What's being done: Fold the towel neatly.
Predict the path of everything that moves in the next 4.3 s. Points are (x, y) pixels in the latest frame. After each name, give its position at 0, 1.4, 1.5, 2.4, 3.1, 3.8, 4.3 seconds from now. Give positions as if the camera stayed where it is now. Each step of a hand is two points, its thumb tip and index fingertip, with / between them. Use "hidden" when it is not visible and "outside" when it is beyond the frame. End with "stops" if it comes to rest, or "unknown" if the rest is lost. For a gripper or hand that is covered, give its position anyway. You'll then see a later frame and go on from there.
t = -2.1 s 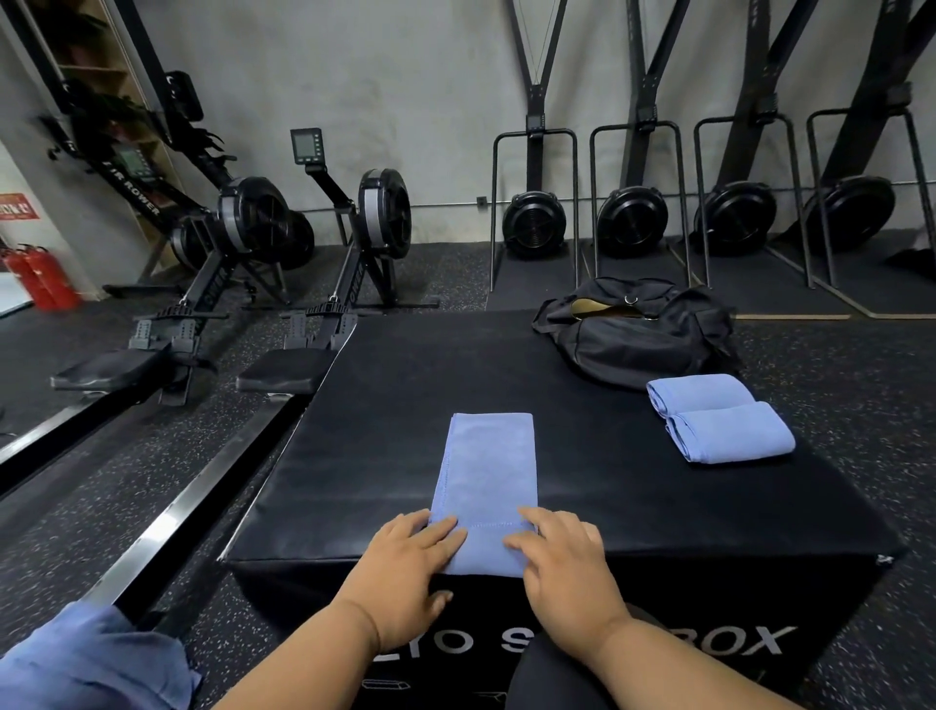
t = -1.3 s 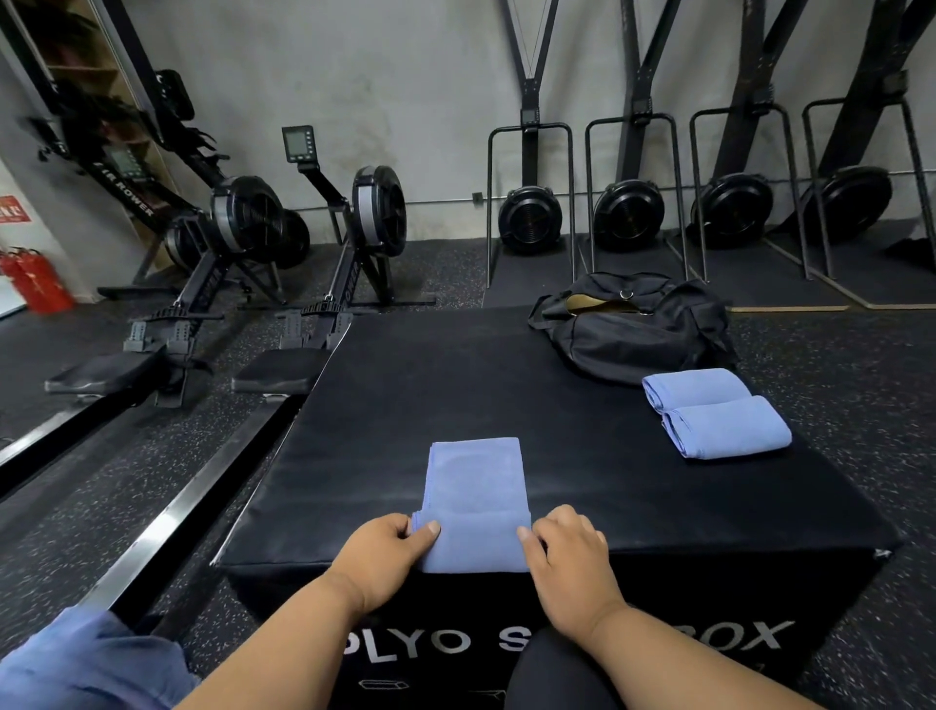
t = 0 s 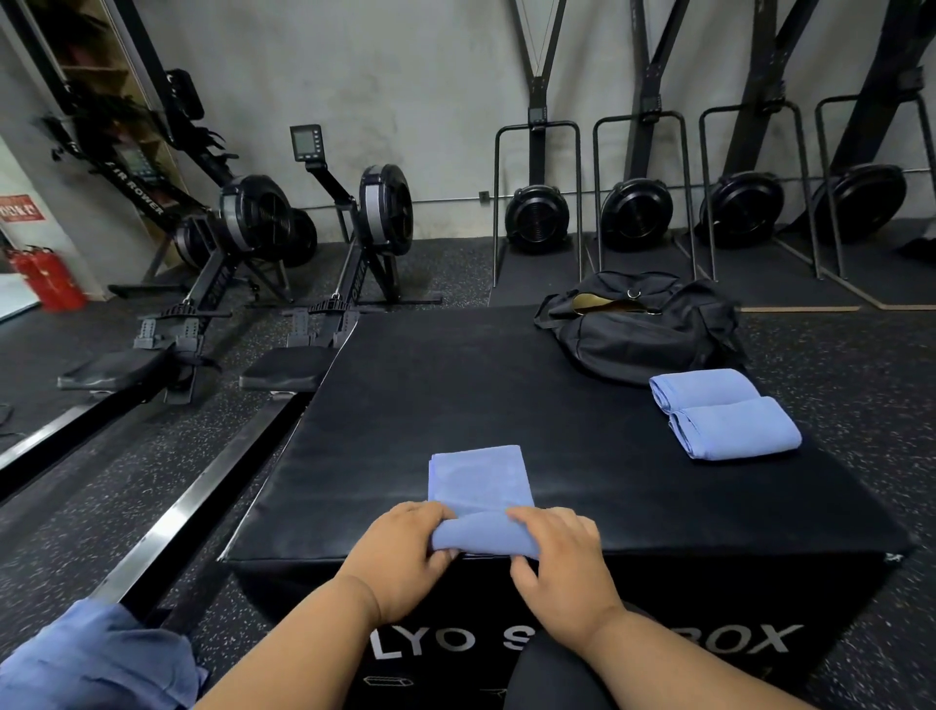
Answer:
light blue towel: (483, 505) (482, 537) (479, 540) (468, 451) (470, 444) (492, 461) (412, 559)
left hand: (449, 543)/(452, 533) (466, 534)/(445, 518) (464, 544)/(448, 526) (453, 484)/(419, 430) (429, 416)/(429, 419) (421, 406)/(419, 407) (355, 430)/(328, 434)
right hand: (524, 561)/(507, 518) (500, 522)/(526, 489) (495, 534)/(511, 515) (502, 475)/(498, 427) (497, 400)/(499, 413) (490, 360)/(495, 362) (476, 399)/(468, 400)

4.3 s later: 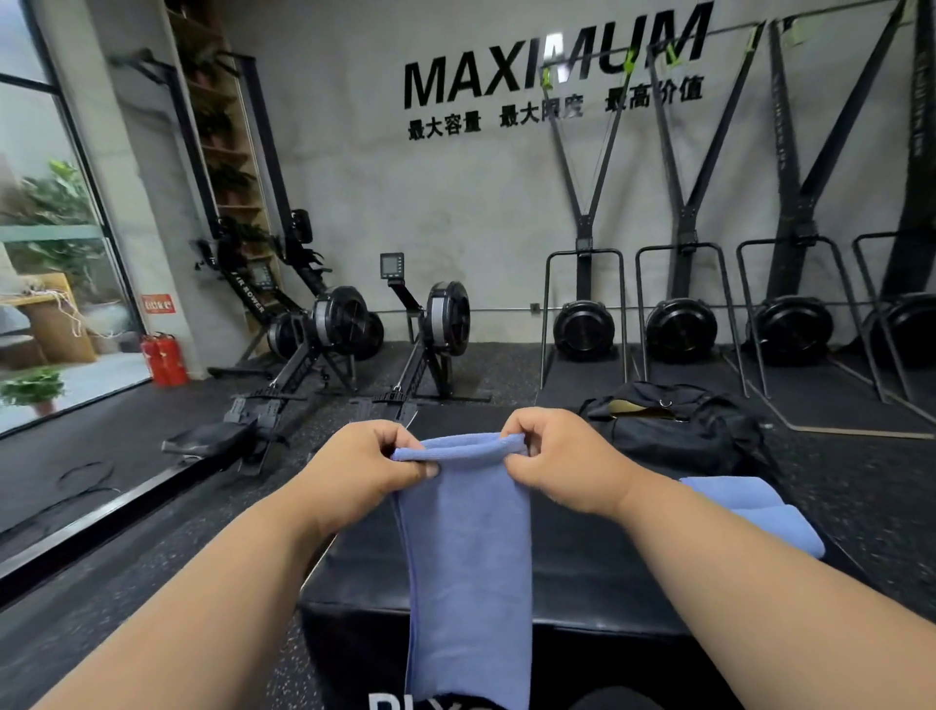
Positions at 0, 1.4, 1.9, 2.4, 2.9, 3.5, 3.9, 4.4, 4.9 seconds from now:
light blue towel: (467, 564) (424, 542) (423, 557) (435, 538) (440, 543) (434, 525) (440, 531) stops
left hand: (436, 470)/(421, 469) (408, 461)/(388, 468) (393, 465)/(377, 468) (383, 475)/(379, 460) (390, 492)/(374, 476) (392, 457)/(388, 427) (426, 455)/(419, 420) (419, 577)/(418, 545) (410, 600)/(419, 578)
right hand: (516, 458)/(511, 457) (470, 477)/(468, 467) (464, 474)/(490, 470) (451, 458)/(469, 453) (443, 459)/(458, 453) (455, 443)/(455, 420) (458, 456)/(455, 424) (469, 569)/(461, 539) (471, 605)/(467, 542)

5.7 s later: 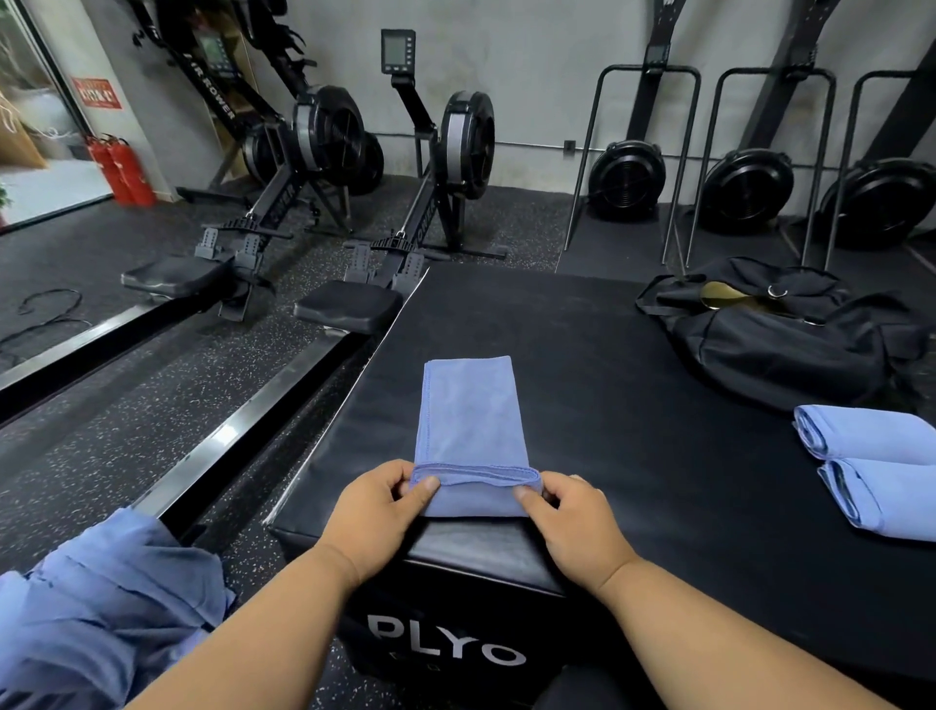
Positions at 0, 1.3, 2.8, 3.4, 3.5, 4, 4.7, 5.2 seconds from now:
light blue towel: (472, 442) (473, 436) (460, 469) (461, 469) (460, 471) (461, 510) (460, 498) (482, 507)
left hand: (432, 479)/(431, 486) (431, 504)/(444, 472) (415, 489)/(389, 521) (424, 524)/(438, 481) (424, 520)/(436, 504) (405, 484)/(402, 509) (410, 469)/(394, 442) (448, 479)/(432, 486)
right hand: (524, 485)/(544, 513) (524, 495)/(499, 479) (510, 475)/(514, 458) (518, 532)/(494, 477) (518, 531)/(494, 482) (511, 476)/(500, 483) (500, 466)/(497, 458) (510, 483)/(524, 499)

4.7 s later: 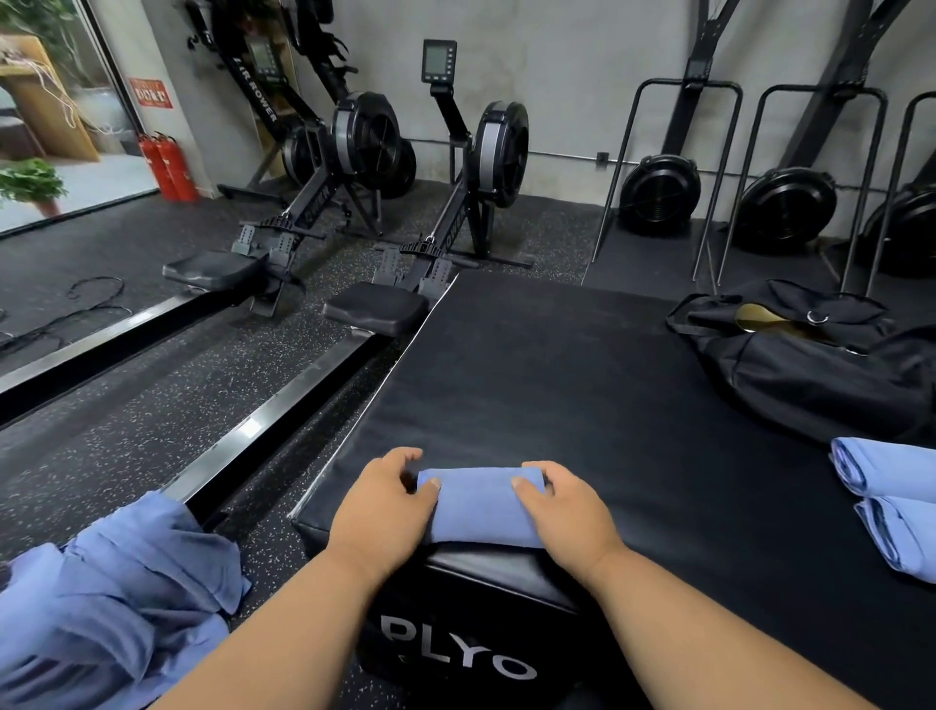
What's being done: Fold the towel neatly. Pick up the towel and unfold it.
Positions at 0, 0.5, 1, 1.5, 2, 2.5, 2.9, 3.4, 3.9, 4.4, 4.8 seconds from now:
light blue towel: (481, 507) (503, 517) (615, 540) (591, 542) (714, 567) outside outside outside stops
left hand: (434, 474)/(418, 446) (471, 487)/(454, 493) (611, 521)/(595, 477) (539, 512)/(518, 479) (659, 551)/(636, 592) (693, 567)/(679, 544) (682, 565)/(673, 542) (682, 564)/(673, 541) (679, 569)/(670, 557) (441, 599)/(444, 600) outside
right hand: (523, 478)/(520, 470) (533, 495)/(546, 513) (627, 522)/(616, 482) (650, 531)/(670, 502) (772, 546)/(769, 541) outside outside outside (935, 644)/(920, 567) (529, 632)/(532, 548) (249, 695)/(261, 608)

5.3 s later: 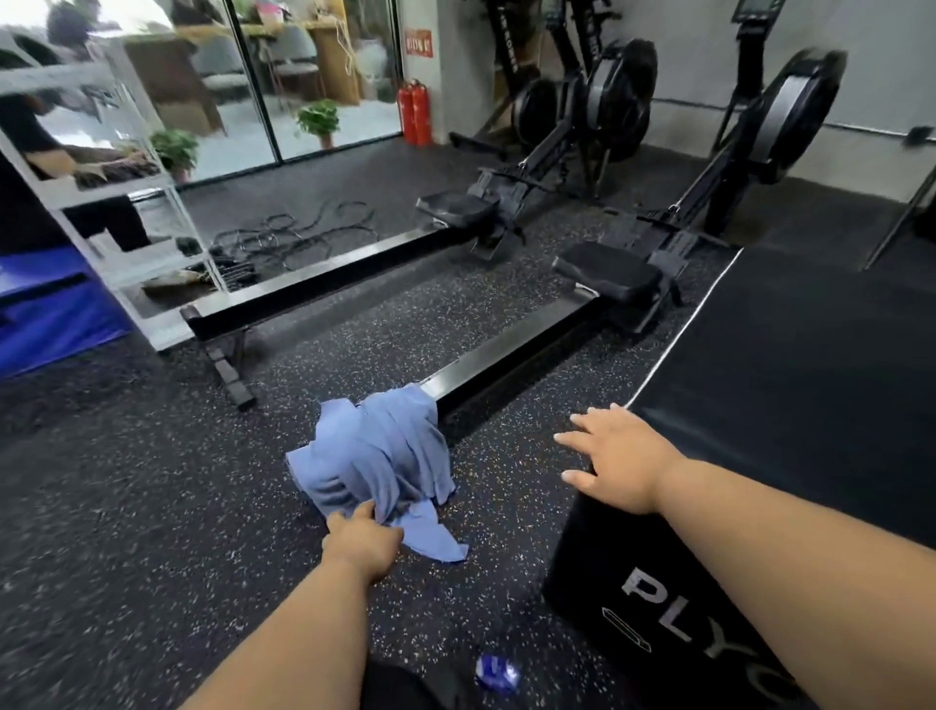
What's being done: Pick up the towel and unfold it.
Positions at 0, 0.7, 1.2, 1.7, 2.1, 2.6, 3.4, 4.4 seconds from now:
light blue towel: (333, 457) (341, 446) (343, 439) (422, 432) (492, 538) outside outside (798, 693)
left hand: (395, 527)/(378, 507) (416, 446)/(399, 435) (403, 435)/(412, 418) (392, 375)/(405, 353) (402, 385)/(466, 313) (557, 499)/(619, 314) (725, 685)/(651, 611) (566, 433)/(556, 503)
right hand: (558, 471)/(553, 429) (559, 481)/(556, 448) (559, 484)/(558, 451) (560, 473)/(552, 418) (541, 500)/(563, 431) (682, 620)/(715, 660) outside outside

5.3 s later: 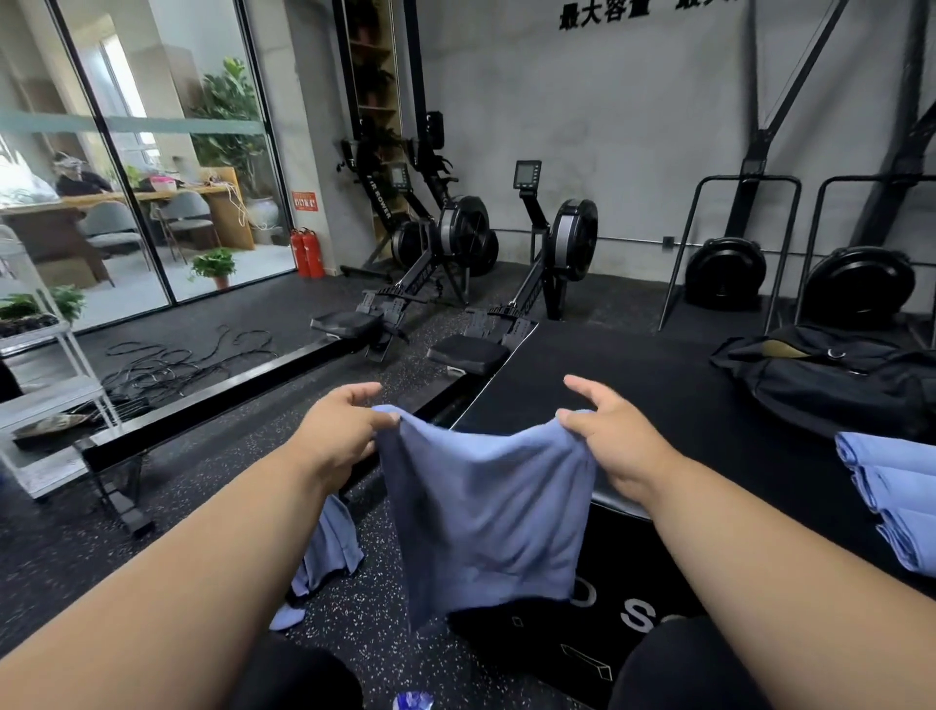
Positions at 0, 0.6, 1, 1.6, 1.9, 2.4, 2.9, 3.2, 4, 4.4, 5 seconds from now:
light blue towel: (487, 515) (487, 519) (513, 497) (540, 496) (579, 482) (619, 454) (624, 465) (624, 460) (628, 468) stops
left hand: (396, 414)/(382, 383) (396, 425)/(403, 419) (408, 437)/(420, 429) (448, 381)/(436, 398) (491, 365)/(478, 385) (550, 334)/(531, 351) (548, 429)/(531, 425) (547, 482)/(518, 489) (565, 513)/(546, 523) (539, 458)/(535, 467) (541, 482)/(536, 493)
right hand: (556, 412)/(562, 377) (585, 423)/(584, 414) (625, 407)/(613, 397) (668, 417)/(672, 428) (720, 395)/(737, 411) (754, 356)/(750, 377) (701, 442)/(709, 440) (700, 502)/(723, 522) (706, 488)/(707, 484) (725, 480)/(720, 453) (720, 488)/(738, 472)

